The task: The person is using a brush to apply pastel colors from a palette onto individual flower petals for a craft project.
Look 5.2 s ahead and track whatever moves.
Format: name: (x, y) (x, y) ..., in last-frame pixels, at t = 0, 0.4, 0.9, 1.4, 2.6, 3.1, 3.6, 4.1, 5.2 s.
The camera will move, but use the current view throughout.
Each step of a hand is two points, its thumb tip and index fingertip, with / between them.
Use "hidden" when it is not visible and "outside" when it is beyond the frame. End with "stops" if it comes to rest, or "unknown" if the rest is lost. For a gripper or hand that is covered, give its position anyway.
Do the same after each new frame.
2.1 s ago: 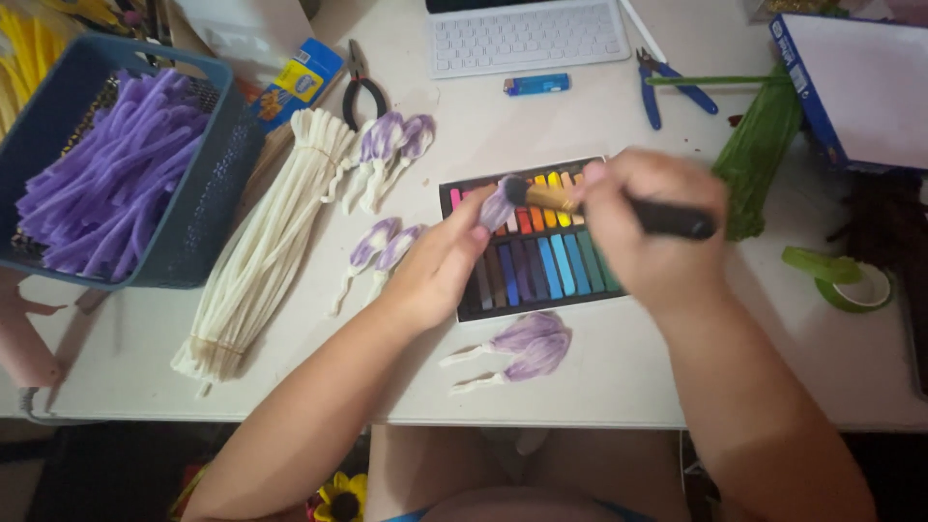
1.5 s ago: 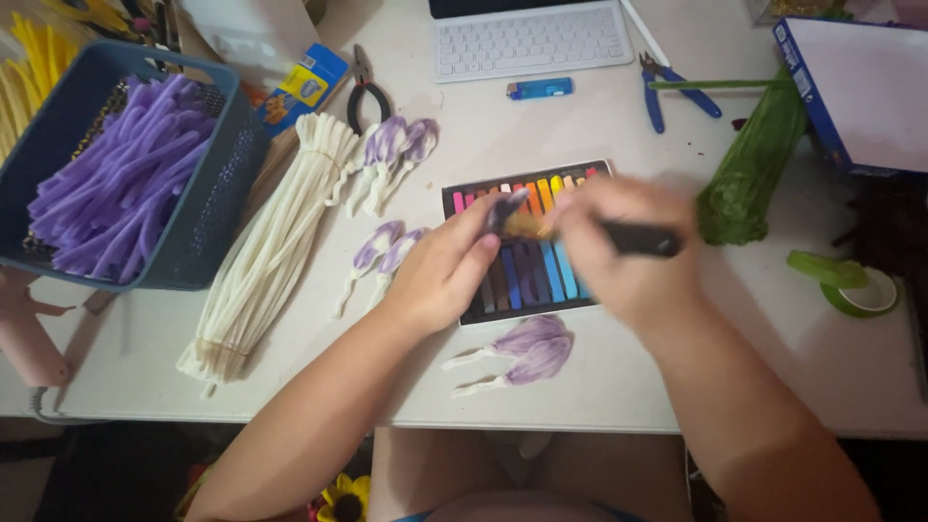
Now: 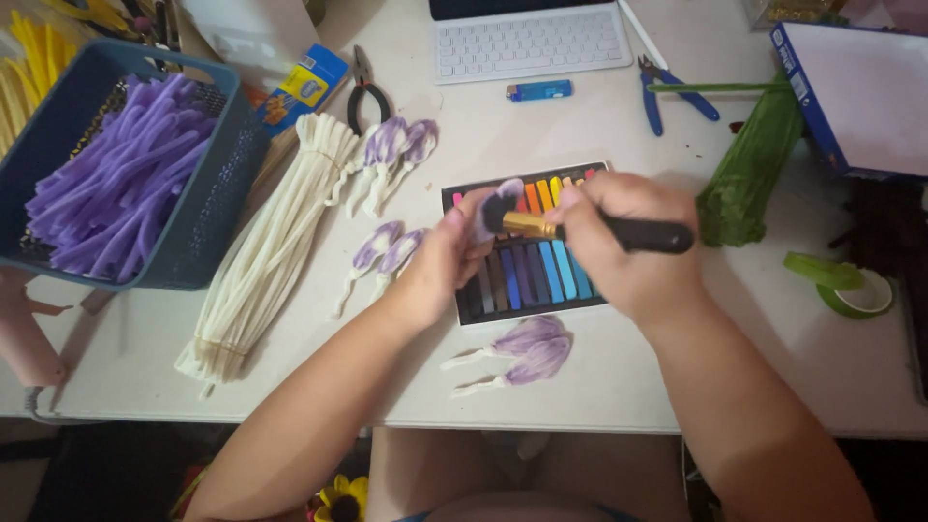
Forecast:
black and gold makeup brush: (590, 229) (613, 206) (598, 221) (615, 210) (642, 154) (650, 135) (638, 133) (641, 150) (607, 213)
purple and white pipe-cleaner petal: (492, 212) (483, 214) (477, 213) (467, 214) (575, 365) stops
purple and white pipe-cleaner petal: (371, 251) (371, 251) (371, 251) (371, 251) (371, 251) (371, 251) (369, 256) (336, 206) (487, 157)
left hand: (458, 211)/(505, 194) (431, 190)/(498, 189) (431, 182)/(500, 175) (426, 180)/(500, 168) (567, 414)/(580, 372) (356, 298)/(354, 282) (354, 283)/(345, 269) (322, 251)/(316, 248) (449, 193)/(453, 201)
right hand: (566, 192)/(565, 225) (599, 166)/(578, 196) (580, 175)/(567, 209) (608, 172)/(593, 192) (665, 115)/(633, 139) (673, 103)/(642, 116) (655, 105)/(628, 114) (674, 89)/(633, 124) (617, 173)/(600, 193)

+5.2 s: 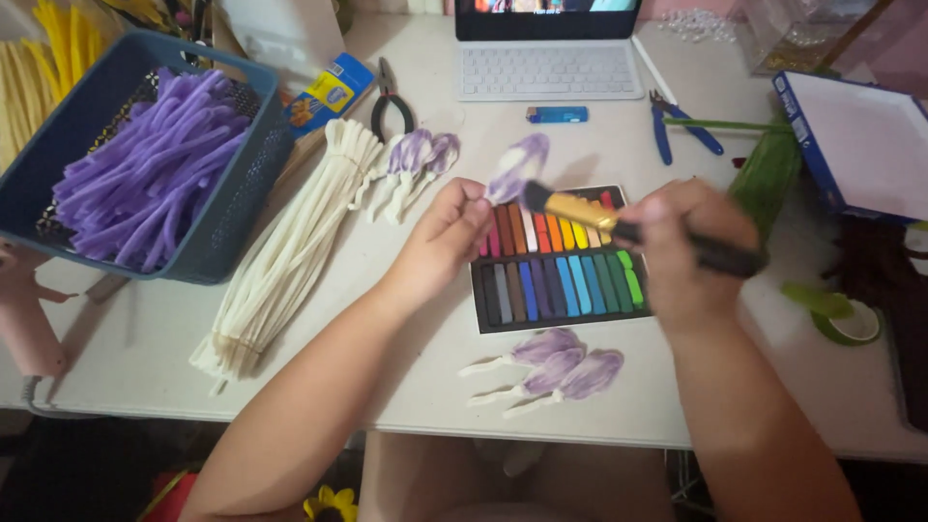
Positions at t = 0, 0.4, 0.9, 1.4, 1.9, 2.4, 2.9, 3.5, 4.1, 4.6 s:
black and gold makeup brush: (642, 232) (592, 253) (591, 261) (619, 252) (641, 236) (639, 244) (630, 244) (636, 242) (633, 239) (637, 229)
purple and white pipe-cleaner petal: (515, 173) (527, 183) (536, 190) (531, 192) (533, 199) (545, 210) (543, 215) (547, 219) (543, 227) (540, 223)
left hand: (483, 204)/(484, 212) (492, 215)/(500, 217) (502, 232)/(509, 225) (503, 227)/(507, 227) (509, 232)/(514, 235) (515, 237)/(522, 242) (514, 239)/(518, 243) (517, 243)/(518, 245) (522, 251)/(517, 243) (515, 253)/(512, 240)
right hand: (657, 196)/(634, 214) (585, 226)/(588, 253) (584, 238)/(587, 262) (613, 223)/(603, 239) (643, 200)/(630, 228) (638, 203)/(627, 236) (621, 219)/(608, 238) (634, 213)/(621, 233) (625, 201)/(623, 233) (637, 191)/(631, 225)

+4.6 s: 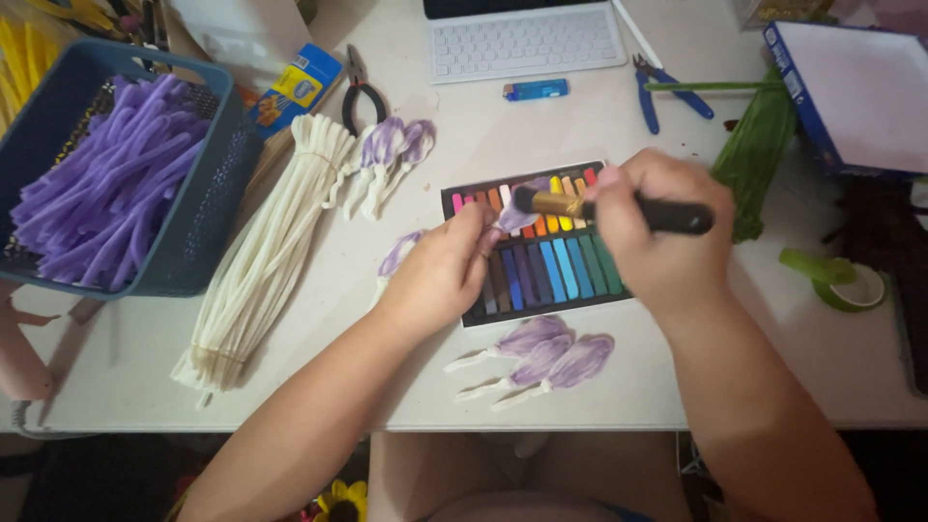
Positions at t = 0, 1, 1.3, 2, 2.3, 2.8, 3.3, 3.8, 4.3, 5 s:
black and gold makeup brush: (613, 210) (607, 217) (584, 237) (593, 228) (576, 250) (574, 250) (580, 248) (589, 237) (611, 222) (619, 225)
purple and white pipe-cleaner petal: (521, 209) (511, 194) (519, 198) (513, 191) (518, 189) (525, 194) (525, 193) (521, 193) (519, 205) (522, 202)
right hand: (610, 169)/(606, 206) (591, 182)/(591, 213) (564, 209)/(570, 233) (565, 195)/(573, 223) (558, 221)/(572, 254) (553, 223)/(567, 257) (556, 226)/(563, 245) (569, 208)/(568, 226) (589, 188)/(593, 215) (601, 187)/(604, 223)

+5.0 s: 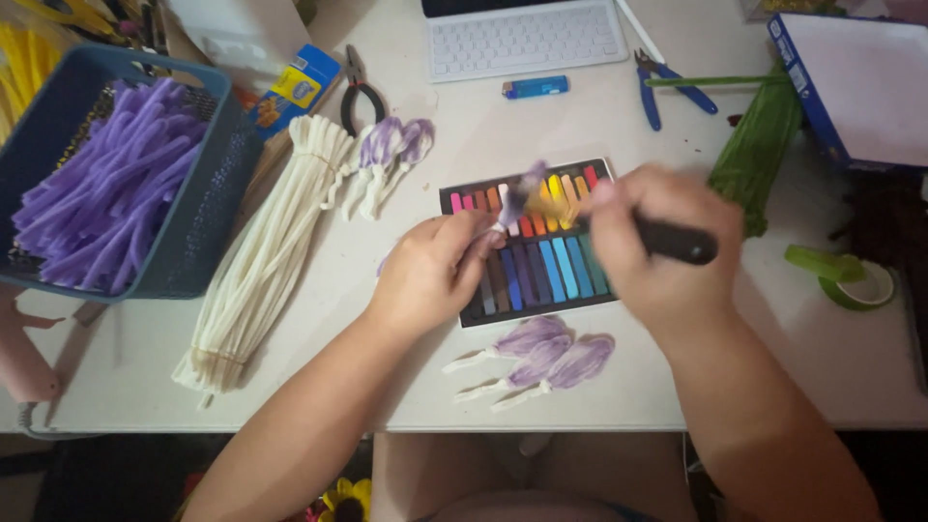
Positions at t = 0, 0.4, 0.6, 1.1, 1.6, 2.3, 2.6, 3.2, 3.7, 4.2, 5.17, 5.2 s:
black and gold makeup brush: (613, 225) (585, 253) (617, 222) (630, 215) (573, 266) (601, 233) (604, 238) (662, 160) (613, 229) (578, 265) (637, 218) (642, 218)
purple and white pipe-cleaner petal: (518, 202) (525, 193) (513, 190) (505, 175) (521, 183) (505, 176) (497, 169) (476, 194) (494, 217) (501, 219) (504, 232) (503, 235)
left hand: (494, 244)/(495, 223) (497, 240)/(498, 221) (488, 220)/(497, 210) (483, 218)/(489, 199) (483, 224)/(489, 199) (477, 216)/(486, 203) (474, 215)/(478, 203) (479, 239)/(477, 211) (497, 250)/(508, 192) (500, 264)/(512, 195) (526, 292)/(526, 202) (526, 292)/(526, 203)
right hand: (594, 186)/(598, 223) (560, 220)/(576, 258) (608, 182)/(604, 219) (635, 179)/(619, 210) (559, 233)/(569, 270) (593, 197)/(599, 227) (589, 211)/(595, 236) (665, 119)/(659, 142) (576, 194)/(590, 217) (548, 231)/(565, 269) (608, 180)/(613, 228) (626, 167)/(626, 223)

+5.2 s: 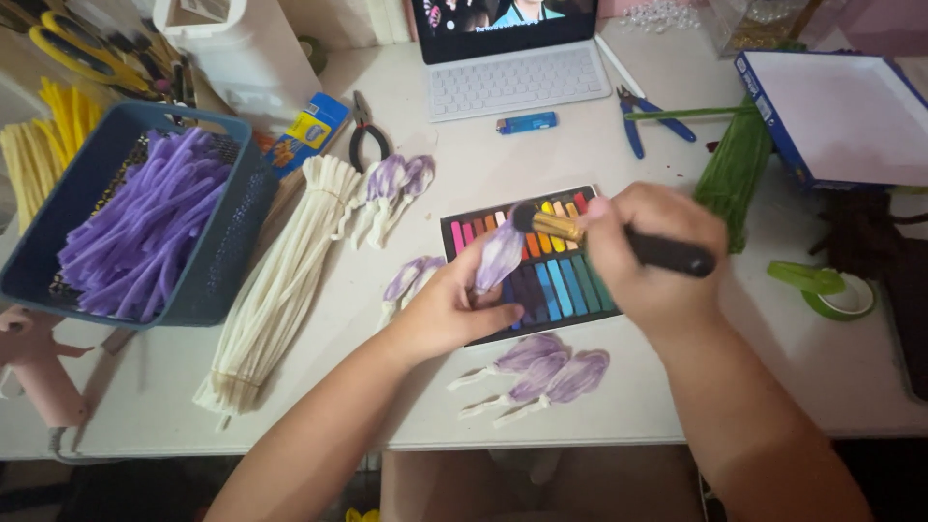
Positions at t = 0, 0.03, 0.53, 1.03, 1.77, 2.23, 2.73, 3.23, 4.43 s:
black and gold makeup brush: (613, 241) (617, 240) (597, 258) (581, 273) (597, 254) (625, 235) (600, 249) (581, 266) (615, 246)
left hand: (521, 312)/(517, 229) (521, 312)/(517, 230) (524, 319)/(523, 237) (525, 324)/(522, 251) (509, 298)/(517, 248) (507, 297)/(520, 250) (504, 290)/(517, 258) (500, 283)/(516, 250) (512, 284)/(520, 238)
right hand: (585, 208)/(593, 250) (600, 197)/(604, 246) (569, 228)/(573, 239) (547, 241)/(552, 265) (571, 216)/(579, 248) (603, 188)/(605, 229) (571, 220)/(565, 244) (559, 231)/(565, 264) (589, 212)/(587, 240)

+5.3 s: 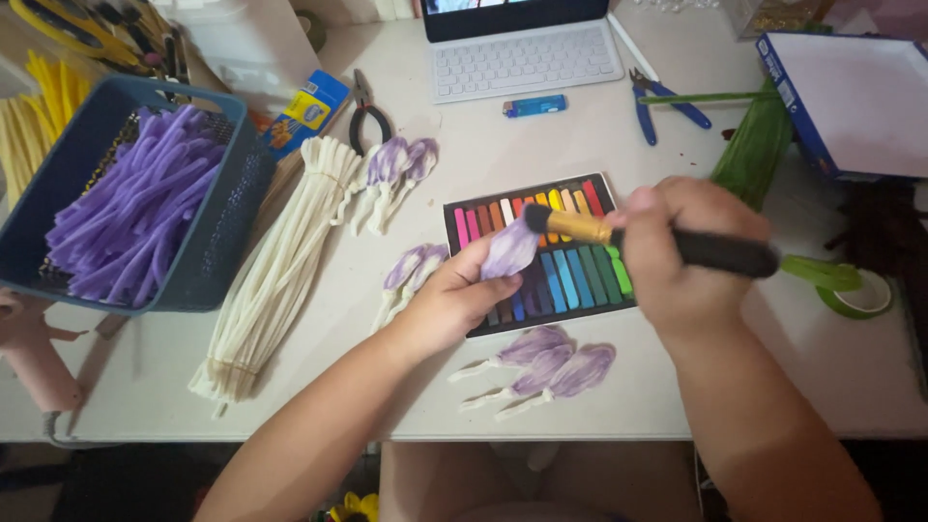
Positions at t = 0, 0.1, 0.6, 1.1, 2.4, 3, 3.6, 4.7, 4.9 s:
black and gold makeup brush: (650, 239) (611, 272) (623, 262) (641, 248) (645, 251) (629, 274) (597, 293) (606, 274) (631, 251)
purple and white pipe-cleaner petal: (509, 251) (507, 252) (507, 252) (504, 245) (489, 246) (488, 245) (494, 238) stops
left hand: (514, 280)/(531, 237) (520, 281)/(535, 231) (516, 277)/(524, 231) (490, 241)/(515, 221) (470, 215)/(477, 289) (468, 219)/(474, 295) (469, 223)/(499, 241) (470, 220)/(496, 228) (474, 225)/(498, 230)
right hand: (642, 189)/(621, 217) (586, 231)/(580, 263) (597, 227)/(593, 249) (624, 201)/(612, 242) (644, 198)/(620, 234) (621, 234)/(612, 261) (574, 258)/(580, 297) (583, 235)/(582, 259) (631, 204)/(609, 237)

